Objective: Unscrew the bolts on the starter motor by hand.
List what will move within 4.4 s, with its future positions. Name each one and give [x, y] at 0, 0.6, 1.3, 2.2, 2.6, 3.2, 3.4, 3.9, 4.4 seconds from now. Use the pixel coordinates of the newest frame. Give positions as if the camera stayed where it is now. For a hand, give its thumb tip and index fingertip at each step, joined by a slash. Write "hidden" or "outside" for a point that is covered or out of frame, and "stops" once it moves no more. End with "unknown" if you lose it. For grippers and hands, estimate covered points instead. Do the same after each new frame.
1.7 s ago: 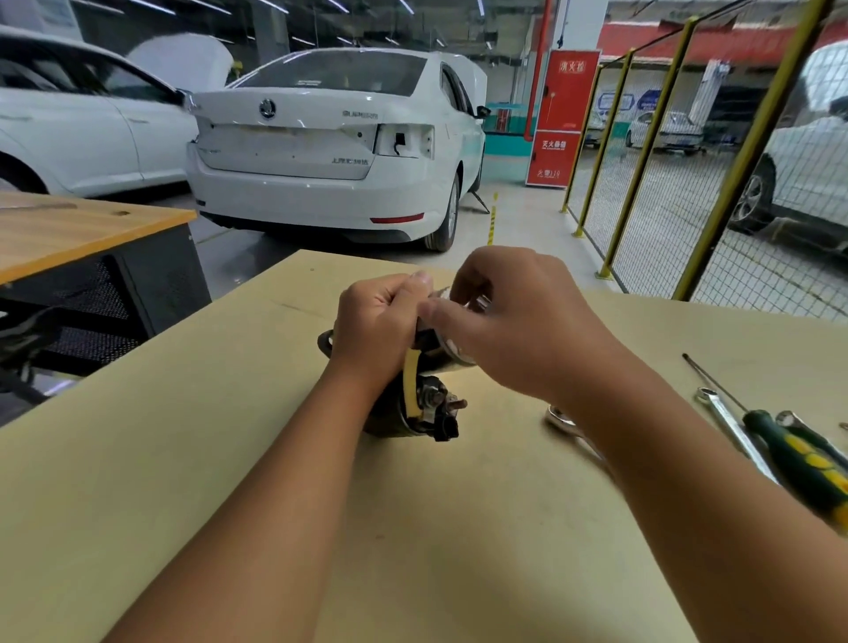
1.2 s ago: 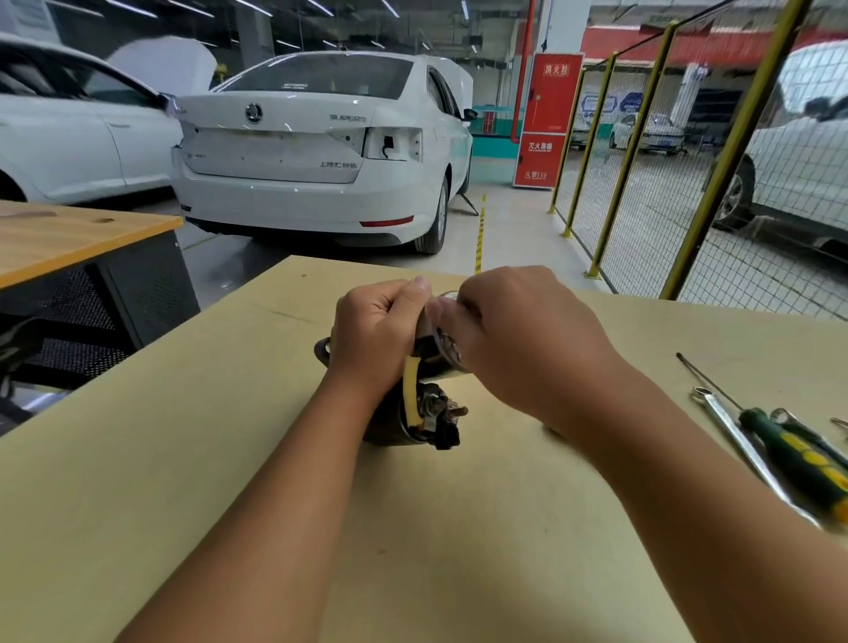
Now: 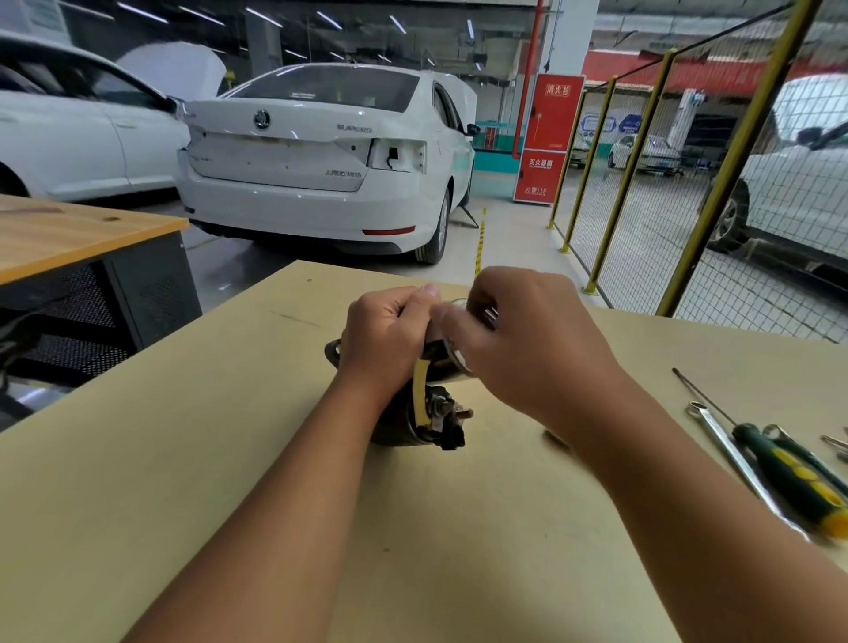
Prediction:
chrome socket with extension: [488, 316] hidden hidden [505, 339] [503, 338] [498, 337] [496, 335] [493, 336] hidden
right hand: [440, 303]/[470, 328] [456, 313]/[471, 338] [441, 308]/[470, 321] [444, 314]/[457, 325] [451, 317]/[458, 327] [442, 326]/[453, 318] [453, 327]/[449, 311] [448, 321]/[465, 328] [459, 302]/[493, 346]

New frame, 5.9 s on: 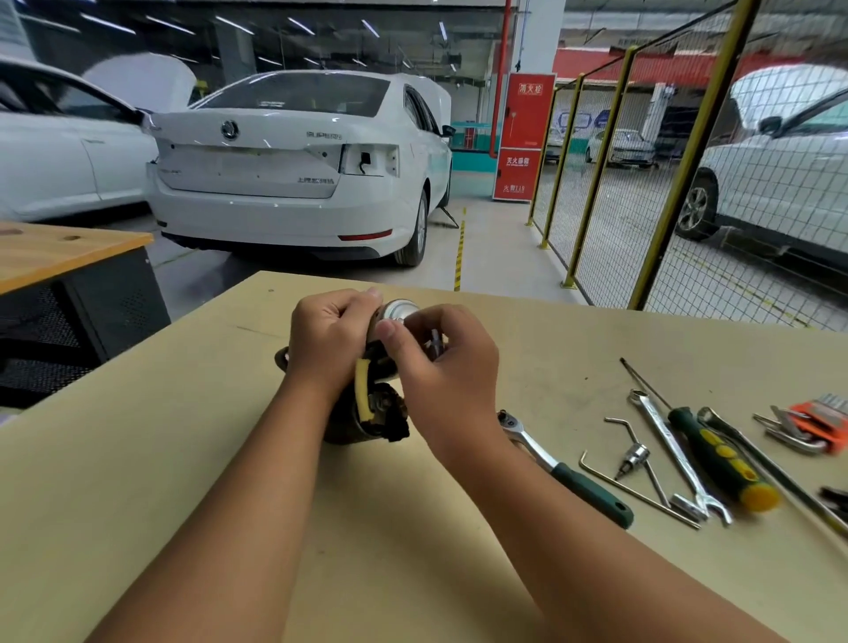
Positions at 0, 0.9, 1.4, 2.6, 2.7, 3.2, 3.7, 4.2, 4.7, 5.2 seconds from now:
starter motor: [359, 375] [388, 367] stops
chrome socket with extension: [433, 342] hidden hidden hidden [447, 305] [452, 307] hidden hidden hidden hidden
left hand: [373, 289]/[371, 331] [400, 287]/[399, 327] [400, 288]/[388, 333] [399, 288]/[391, 331] [397, 288]/[393, 334] [398, 288]/[394, 332] [399, 287]/[391, 331] [398, 288]/[389, 333] [399, 287]/[391, 331] [399, 286]/[401, 330]
right hand: [383, 325]/[404, 338] [422, 308]/[428, 315] [413, 308]/[439, 325] [413, 307]/[435, 316] [416, 313]/[422, 304] [409, 309]/[435, 315] [413, 298]/[445, 326] [412, 309]/[439, 328] [417, 303]/[443, 324] [413, 305]/[437, 316]

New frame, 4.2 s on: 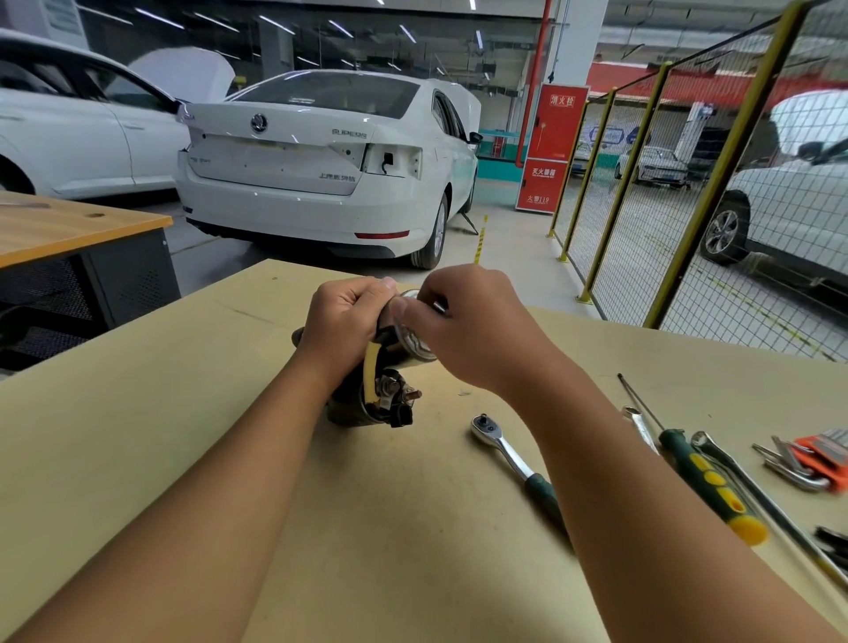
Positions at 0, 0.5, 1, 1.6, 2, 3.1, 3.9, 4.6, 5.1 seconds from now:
right hand: [393, 300]/[420, 323] [398, 295]/[424, 319] [393, 296]/[419, 311] [400, 302]/[411, 304] [402, 305]/[411, 307] [399, 291]/[421, 314] [399, 296]/[418, 311] [408, 301]/[411, 300] [405, 304]/[412, 298]

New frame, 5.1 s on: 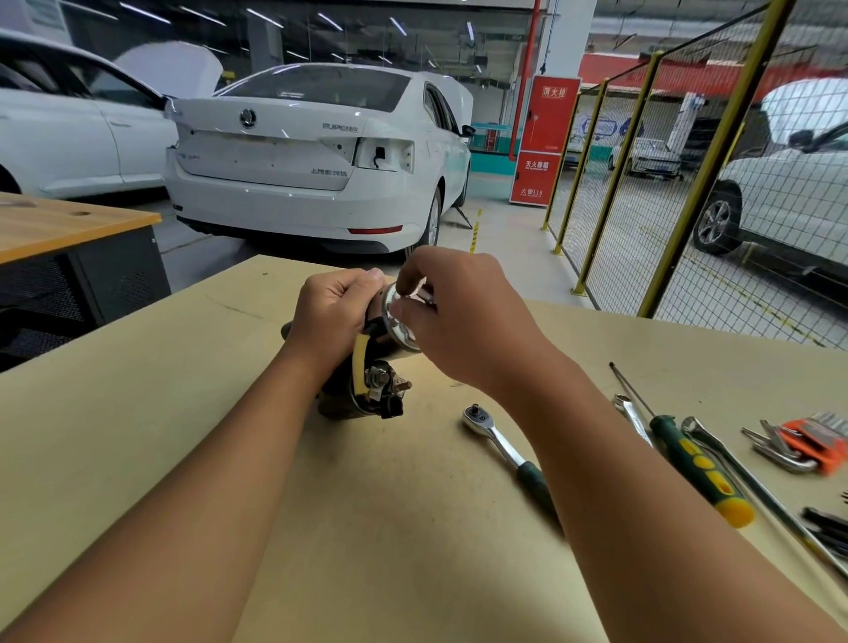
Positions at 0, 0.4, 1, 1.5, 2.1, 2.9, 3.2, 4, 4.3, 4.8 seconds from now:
chrome socket with extension: [424, 294] [426, 291] [423, 292] [420, 293] [423, 297] [425, 298] [427, 299] [426, 299] [432, 322] hidden
right hand: [394, 295]/[400, 288] [398, 295]/[402, 289] [383, 284]/[411, 305] [395, 295]/[398, 288] [392, 291]/[407, 296] [384, 296]/[401, 291] [385, 295]/[405, 293] [377, 300]/[399, 283] [393, 307]/[402, 304] [445, 319]/[449, 355]

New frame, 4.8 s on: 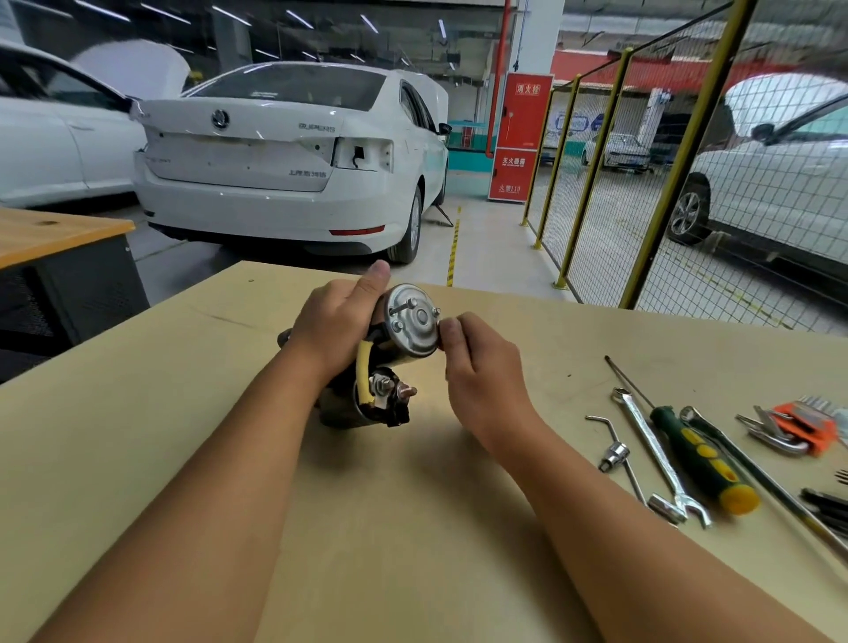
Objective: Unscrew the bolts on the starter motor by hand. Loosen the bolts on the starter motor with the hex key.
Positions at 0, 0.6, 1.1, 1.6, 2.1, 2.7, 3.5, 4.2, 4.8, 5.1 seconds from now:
starter motor: [363, 355] [362, 372] [361, 384] [360, 387] [354, 384] [350, 381] [353, 381] [359, 381] stops
long steel bolt: [403, 306] [403, 306] [432, 377] [430, 376] [438, 380] [429, 376] [432, 377] [427, 376] stops
left hand: [384, 259]/[367, 325] [392, 295]/[377, 340] [397, 317]/[378, 351] [399, 315]/[379, 354] [351, 297]/[332, 304] [313, 295]/[316, 328] [321, 290]/[331, 287] [416, 312]/[404, 345] [402, 310]/[392, 344] [403, 309]/[395, 344]
right hand: [447, 321]/[453, 358] [447, 365]/[451, 367] [455, 364]/[448, 403] [451, 360]/[446, 399] [452, 365]/[447, 406] [442, 367]/[437, 393] [444, 370]/[444, 412] [442, 366]/[440, 410] [430, 376]/[432, 381] [433, 375]/[429, 385]

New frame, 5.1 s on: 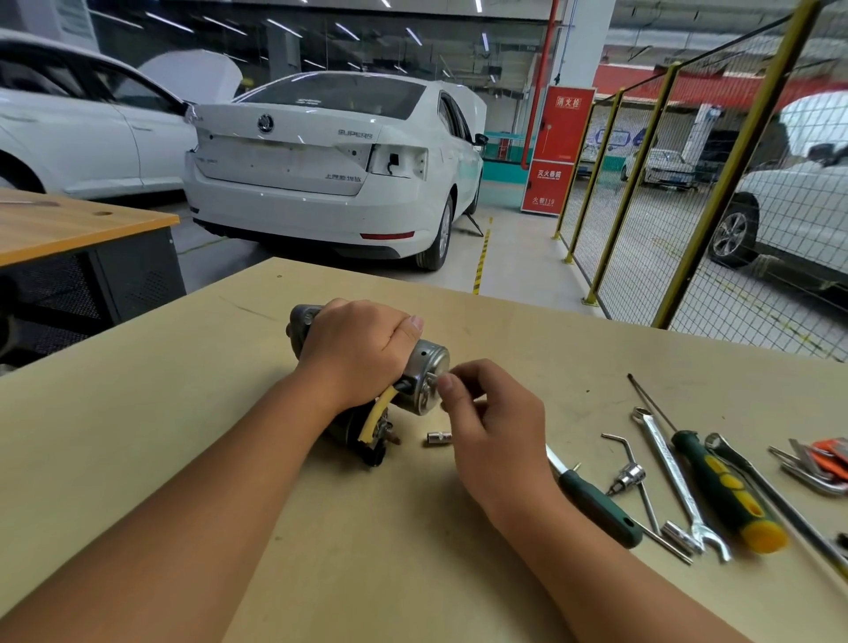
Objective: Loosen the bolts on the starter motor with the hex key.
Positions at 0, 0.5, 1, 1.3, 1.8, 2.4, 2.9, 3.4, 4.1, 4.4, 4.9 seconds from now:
right hand: [444, 377]/[439, 388] [439, 380]/[438, 377] [433, 387]/[439, 371] [436, 382]/[435, 381] [434, 377]/[438, 376] [429, 388]/[436, 379] [441, 372]/[437, 399] [435, 386]/[441, 388] [447, 369]/[456, 408] [458, 363]/[456, 402] [444, 380]/[451, 387]

